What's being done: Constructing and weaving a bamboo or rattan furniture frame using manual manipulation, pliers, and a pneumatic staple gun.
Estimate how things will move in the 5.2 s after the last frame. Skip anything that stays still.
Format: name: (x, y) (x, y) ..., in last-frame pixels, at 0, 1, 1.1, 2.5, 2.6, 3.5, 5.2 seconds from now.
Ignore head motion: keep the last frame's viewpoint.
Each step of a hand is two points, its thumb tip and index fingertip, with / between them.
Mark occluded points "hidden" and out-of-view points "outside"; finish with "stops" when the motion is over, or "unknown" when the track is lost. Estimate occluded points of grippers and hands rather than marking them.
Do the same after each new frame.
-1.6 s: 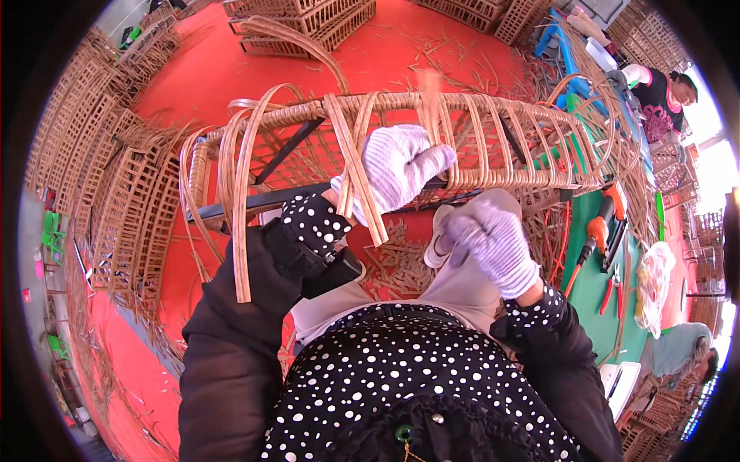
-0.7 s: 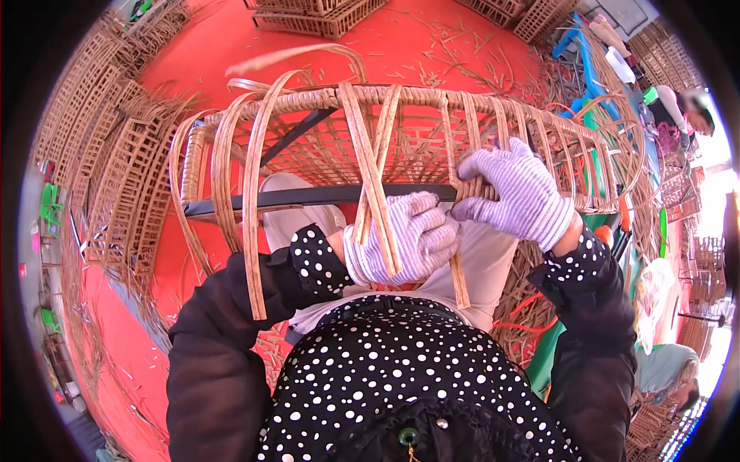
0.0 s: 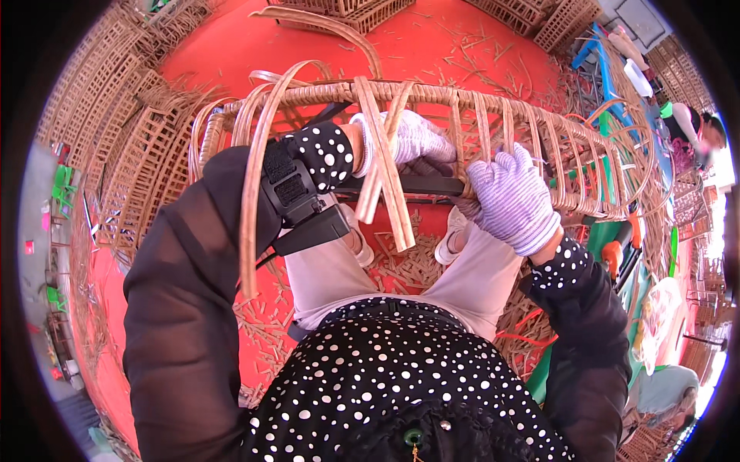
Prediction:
woven rattan furniture frame: (410, 144) (408, 147) (405, 147) (399, 148) (412, 149) (412, 144) (478, 165)
left hand: (450, 155)/(456, 163) (424, 227)/(440, 215) (421, 223)/(436, 212) (430, 195)/(438, 180) (442, 208)/(445, 185) (434, 206)/(455, 185) (427, 205)/(431, 139)
right hand: (455, 198)/(481, 177) (449, 202)/(453, 162) (447, 200)/(454, 163) (446, 195)/(456, 160) (453, 202)/(467, 167) (447, 201)/(471, 169) (623, 242)/(627, 242)

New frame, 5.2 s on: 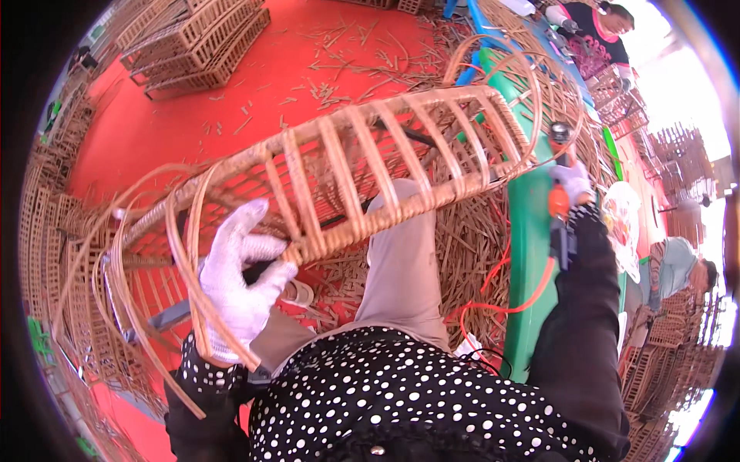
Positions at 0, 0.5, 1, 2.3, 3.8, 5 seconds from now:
woven rattan furniture frame: (318, 202) (235, 232) (220, 239) (220, 236) (307, 181) (256, 203)
orange pneumatic staple gun: (562, 191) (609, 206) (482, 223) (465, 235) (565, 247) (565, 247)
left hand: (285, 269)/(257, 205) (300, 256)/(273, 197) (300, 257)/(265, 195) (292, 269)/(279, 236) (239, 153)/(223, 123) (277, 161)/(288, 136)
right hand: (551, 170)/(556, 168) (595, 326)/(599, 284) (480, 334)/(491, 294) (477, 320)/(477, 276) (480, 244)/(486, 228) (329, 95)/(283, 174)

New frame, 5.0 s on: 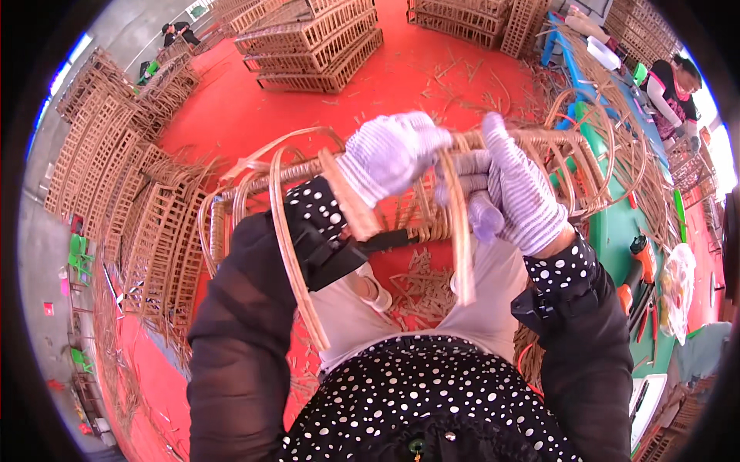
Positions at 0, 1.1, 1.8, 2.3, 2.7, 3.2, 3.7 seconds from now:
woven rattan furniture frame: (410, 185) (375, 188) (394, 187) (393, 197) (407, 194) (387, 210) (378, 215)
left hand: (429, 159)/(442, 142) (402, 166)/(394, 158) (403, 222)/(393, 201) (402, 213)/(392, 248) (416, 207)/(408, 218) (419, 213)/(418, 219) (414, 204)/(412, 218)
right hand: (489, 119)/(444, 167) (420, 184)/(407, 202) (418, 263)/(408, 284) (406, 228)/(403, 222) (427, 246)/(421, 231) (412, 172)/(443, 197) (399, 171)/(421, 181)

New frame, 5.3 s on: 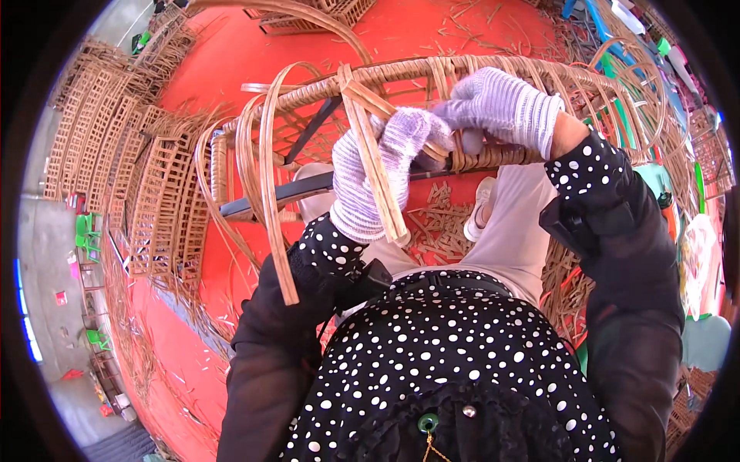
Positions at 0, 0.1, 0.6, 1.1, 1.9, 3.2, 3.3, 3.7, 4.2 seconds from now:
woven rattan furniture frame: (422, 121) (428, 120) (421, 125) (405, 125) (407, 125) (410, 123) (412, 119) (467, 115) (506, 102)
orange pneumatic staple gun: (668, 214) (668, 214) (668, 214) (668, 214) (668, 214) (668, 214) (668, 214) (668, 214) (670, 243)
left hand: (412, 112)/(434, 132) (415, 107)/(438, 129) (443, 245)/(450, 224) (439, 244)/(439, 214) (412, 126)/(418, 119) (415, 181)/(420, 167) (410, 190)/(415, 166) (400, 165)/(390, 172) (396, 141)/(390, 150)
right hand: (468, 137)/(433, 131) (457, 125)/(423, 119) (458, 164)/(460, 141) (451, 176)/(451, 144) (449, 171)/(451, 138) (444, 168)/(449, 151) (437, 164)/(446, 146) (420, 167)/(426, 159) (662, 231)/(673, 235)

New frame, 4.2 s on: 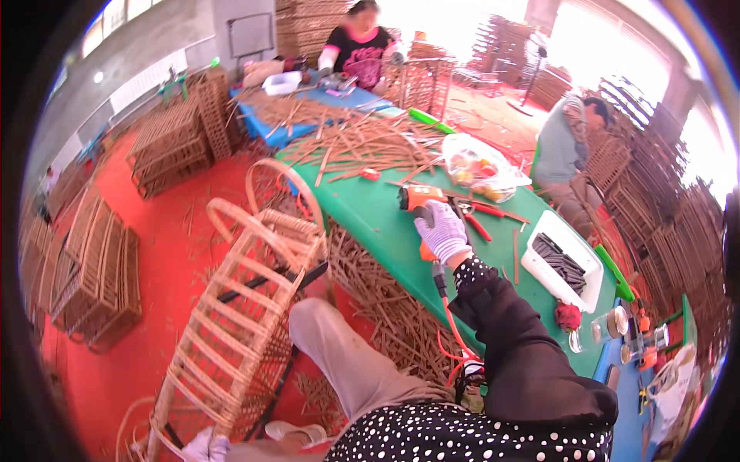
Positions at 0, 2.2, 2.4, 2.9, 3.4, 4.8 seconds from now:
woven rattan furniture frame: (231, 335) (205, 447) (205, 457) (209, 456) (204, 457) (229, 356)
orange pneumatic staple gun: (431, 219) (241, 429) (235, 449) outside outside (419, 232)
left hand: (217, 437)/(223, 440) (241, 438)/(236, 428) (241, 445)/(236, 435) (246, 442)/(240, 435) (242, 440)/(233, 434) (217, 452)/(214, 451)
right hand: (418, 220)/(430, 205) (304, 407)/(282, 382) (300, 423)/(278, 396) (294, 432)/(279, 408) (279, 459)/(264, 432) (413, 224)/(425, 213)

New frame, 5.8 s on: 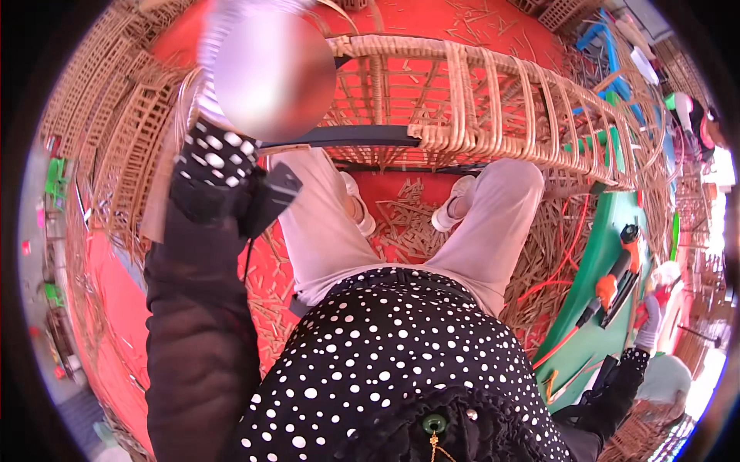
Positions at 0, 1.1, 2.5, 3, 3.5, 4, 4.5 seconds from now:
woven rattan furniture frame: (416, 106) (344, 102) (379, 101) (393, 88) (409, 92) (409, 92) (404, 103)
red-handled pliers: hidden (506, 131) hidden hidden (617, 340) stops
left hand: (232, 6)/outside (233, 57)/(229, 31) (370, 154)/(366, 130) (380, 119)/(384, 99) (377, 109)/(369, 112) (397, 99)/(389, 108) (389, 94)/(388, 98)
right hand: (650, 296)/(655, 284) (521, 165)/(525, 99) outside (386, 170)/(371, 172) (395, 174)/(381, 172) (411, 143)/(412, 127) (400, 155)/(404, 119)

